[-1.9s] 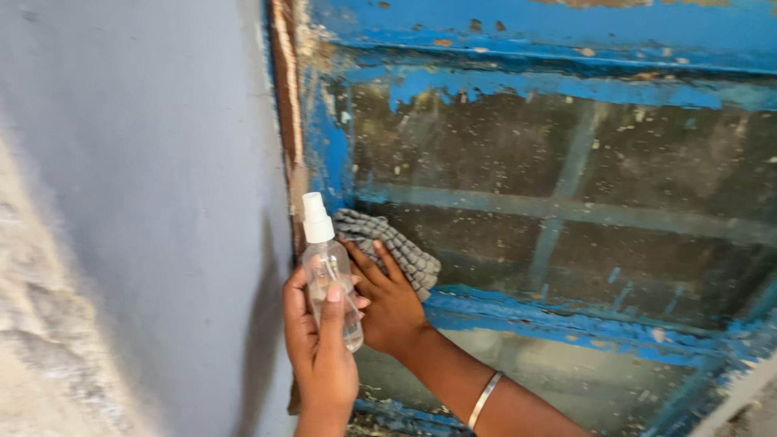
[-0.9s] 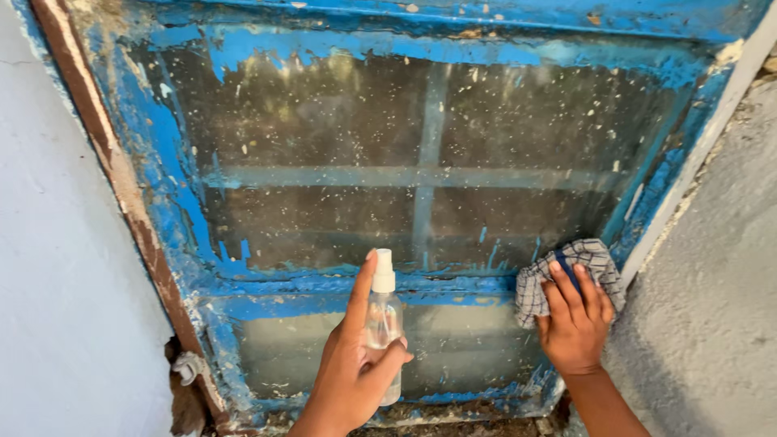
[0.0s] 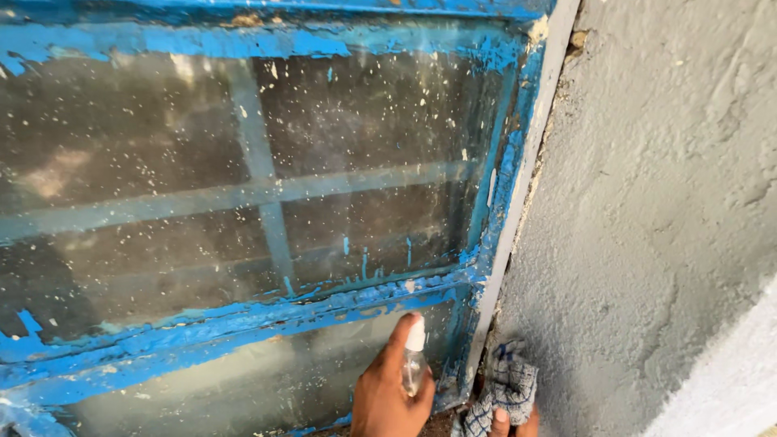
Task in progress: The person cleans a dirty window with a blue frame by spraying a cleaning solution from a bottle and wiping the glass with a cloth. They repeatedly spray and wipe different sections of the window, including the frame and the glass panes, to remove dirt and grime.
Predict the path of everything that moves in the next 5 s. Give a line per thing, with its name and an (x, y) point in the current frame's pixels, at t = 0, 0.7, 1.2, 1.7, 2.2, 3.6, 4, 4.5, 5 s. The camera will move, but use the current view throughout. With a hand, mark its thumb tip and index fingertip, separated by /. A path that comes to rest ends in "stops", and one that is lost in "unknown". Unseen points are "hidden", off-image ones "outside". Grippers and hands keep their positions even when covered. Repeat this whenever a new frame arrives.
clear spray bottle with white nozzle: (413, 361) (280, 422) outside outside outside outside outside outside outside
grey checkered cloth: (505, 388) (428, 344) (283, 382) (314, 353) (402, 333) (398, 342) (299, 371) (117, 432) (401, 368)
left hand: (427, 374)/(411, 309) (301, 422)/(270, 368) outside outside/(184, 390) outside/(185, 395) outside/(169, 401) outside outside outside/(173, 413)
right hand: (506, 406)/(523, 389) (411, 356)/(440, 326) (236, 398)/(266, 357) (276, 381)/(279, 346) (365, 345)/(393, 310) (369, 357)/(384, 324) (251, 396)/(270, 359) outside (373, 380)/(393, 348)

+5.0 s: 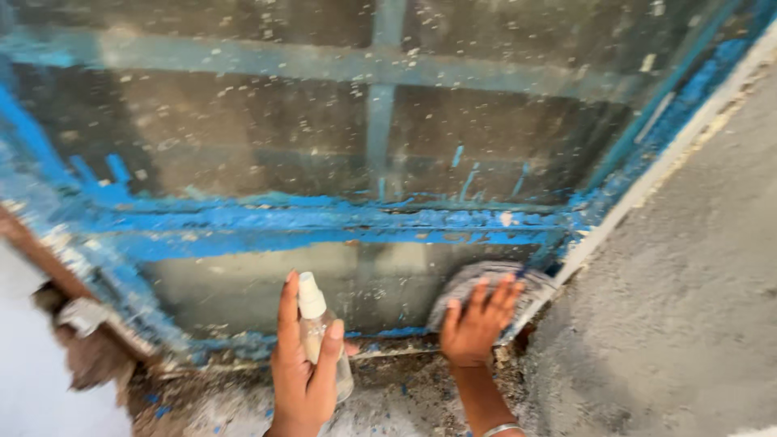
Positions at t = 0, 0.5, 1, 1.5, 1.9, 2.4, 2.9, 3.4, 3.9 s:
clear spray bottle with white nozzle: (322, 336) (170, 384) (225, 362) (269, 347) (184, 366) (228, 352) (282, 338) (167, 386) (292, 314)
grey checkered cloth: (489, 295) (260, 272) (339, 288) (472, 303) (281, 301) (335, 303) (469, 310) (222, 279) (485, 259)
left hand: (334, 326)/(292, 277) (184, 369)/(147, 324) (239, 349)/(217, 306) (281, 335)/(258, 294) (200, 351)/(178, 310) (239, 339)/(219, 299) (293, 328)/(267, 290) (185, 375)/(144, 328) (309, 303)/(264, 254)
right hand: (456, 300)/(487, 275) (231, 300)/(222, 267) (306, 313)/(304, 286) (439, 306)/(466, 283) (236, 333)/(226, 304) (313, 331)/(296, 306) (437, 321)/(460, 297) (203, 327)/(163, 287) (434, 275)/(463, 243)

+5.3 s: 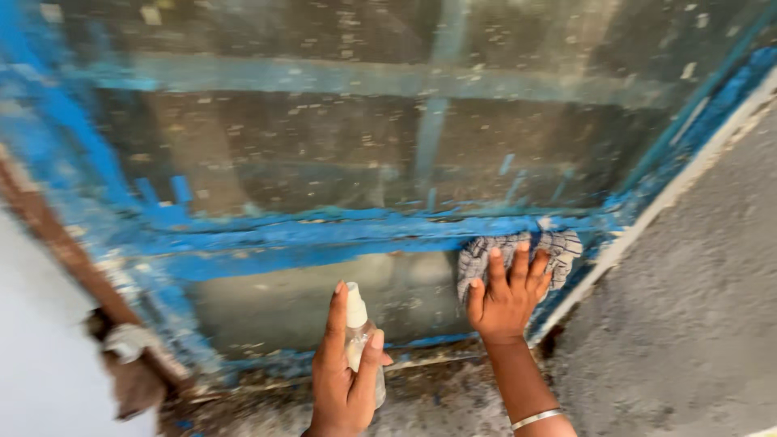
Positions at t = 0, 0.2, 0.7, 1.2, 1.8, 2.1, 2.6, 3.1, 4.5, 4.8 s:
clear spray bottle with white nozzle: (362, 342) (387, 333) (383, 325) (287, 365) (293, 359) (378, 334) (174, 413) (306, 349) (351, 353) (362, 360)
grey checkered cloth: (518, 261) (554, 262) (520, 297) (386, 308) (401, 306) (533, 292) (328, 285) (413, 272) (495, 262) (556, 269)
left hand: (375, 337)/(340, 288) (402, 327)/(369, 278) (397, 318)/(355, 271) (304, 357)/(249, 307) (308, 347)/(256, 300) (393, 326)/(350, 277) (187, 394)/(87, 356) (322, 337)/(263, 292) (363, 339)/(315, 299) (372, 345)/(328, 305)
right hand: (479, 277)/(500, 246) (517, 274)/(550, 244) (505, 301)/(545, 287) (330, 323)/(362, 295) (373, 334)/(367, 302) (503, 304)/(532, 277) (264, 307)/(272, 265) (374, 308)/(358, 276) (450, 288)/(469, 253) (506, 278)/(545, 254)

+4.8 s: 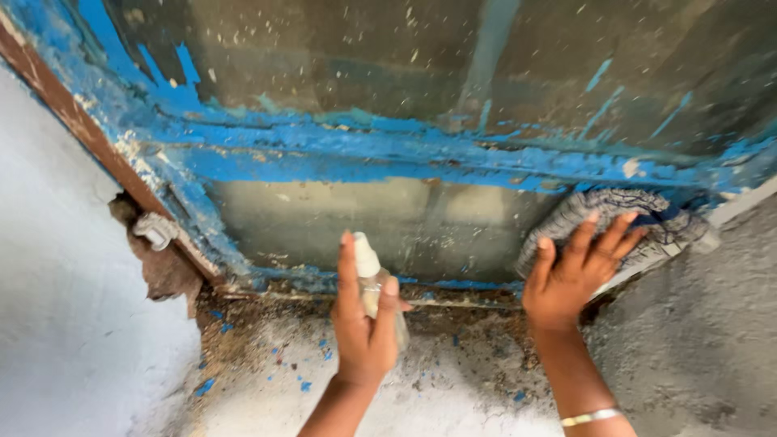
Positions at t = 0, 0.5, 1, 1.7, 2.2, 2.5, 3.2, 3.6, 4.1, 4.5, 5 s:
clear spray bottle with white nozzle: (378, 295) (237, 322) (353, 301) (264, 325) (317, 324) (380, 321) (221, 326) (341, 324) (423, 329) hidden hidden
grey checkered cloth: (603, 234) (265, 227) (498, 250) (404, 254) (424, 272) (572, 284) (294, 197) (521, 257) outside hidden hidden
left hand: (389, 282)/(350, 237) (246, 312)/(177, 271) (360, 288)/(314, 246) (277, 318)/(217, 271) (330, 318)/(281, 268) (390, 313)/(350, 260) (237, 312)/(152, 256) (357, 313)/(302, 252) (467, 299)/(425, 210) unknown
right hand: (543, 239)/(594, 216) (242, 280)/(226, 238) (452, 275)/(452, 247) (354, 284)/(361, 252) (433, 307)/(391, 275) (548, 295)/(560, 275) (267, 235)/(228, 194) (491, 276)/(491, 250) outside unknown

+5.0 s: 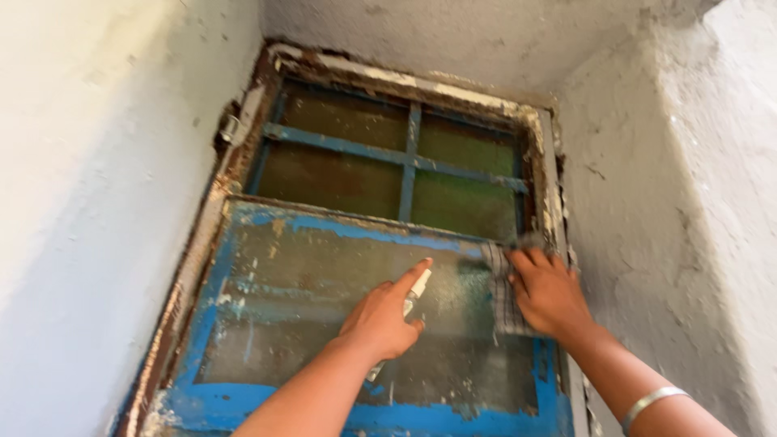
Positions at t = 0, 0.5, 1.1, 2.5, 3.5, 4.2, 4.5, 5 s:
clear spray bottle with white nozzle: (402, 313) (360, 257) (225, 228) (214, 229) (218, 237) (228, 262) (233, 255) (233, 255)
grey checkered cloth: (520, 284) (502, 261) (305, 245) (439, 251) (398, 267) (373, 282) (280, 278) (432, 295)
left hand: (420, 328)/(423, 259) (356, 279)/(374, 221) (235, 239)/(236, 194) (227, 234)/(228, 184) (232, 240)/(239, 196) (237, 265)/(244, 221) (239, 255)/(246, 217) (245, 256)/(252, 215)
right hand: (514, 279)/(512, 256) (510, 247)/(517, 233) (294, 224)/(303, 203) (424, 235)/(456, 216) (370, 266)/(381, 232) (336, 272)/(364, 240) (220, 291)/(246, 251) (404, 296)/(420, 258)

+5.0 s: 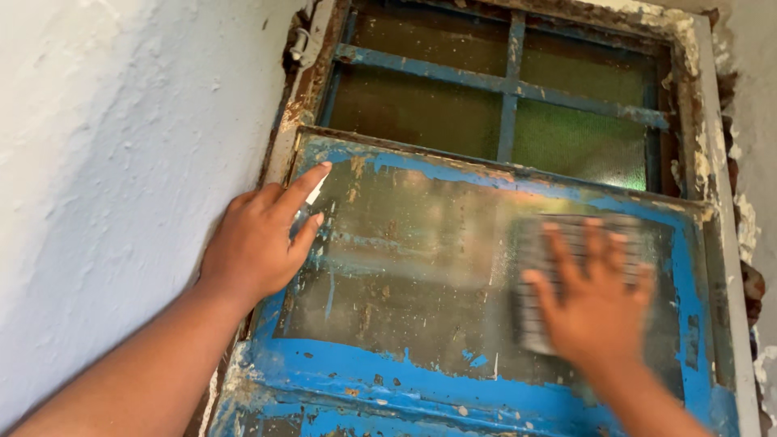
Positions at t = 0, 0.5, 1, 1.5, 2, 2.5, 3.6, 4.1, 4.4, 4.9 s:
clear spray bottle with white nozzle: (301, 220) (314, 222) (328, 209) (325, 192) (330, 196) (322, 199) (320, 197) (313, 202) (313, 200) (306, 199)
grey checkered cloth: (578, 282) (635, 277) (422, 201) (521, 193) (651, 220) (437, 176) (664, 236) (502, 206) (403, 175) (525, 209)
left hand: (316, 220)/(323, 162) (326, 227)/(332, 167) (341, 210)/(347, 157) (341, 197)/(348, 144) (345, 199)/(352, 145) (335, 203)/(342, 148) (334, 202)/(343, 147) (326, 204)/(335, 150) stops
right hand: (531, 279)/(557, 225) (597, 248)/(644, 225) (375, 180)/(416, 145) (480, 201)/(490, 155) (614, 197)/(659, 169) (388, 154)/(428, 117) (624, 227)/(656, 187) (456, 195)/(499, 147) (352, 198)/(360, 148) (484, 216)/(495, 169)

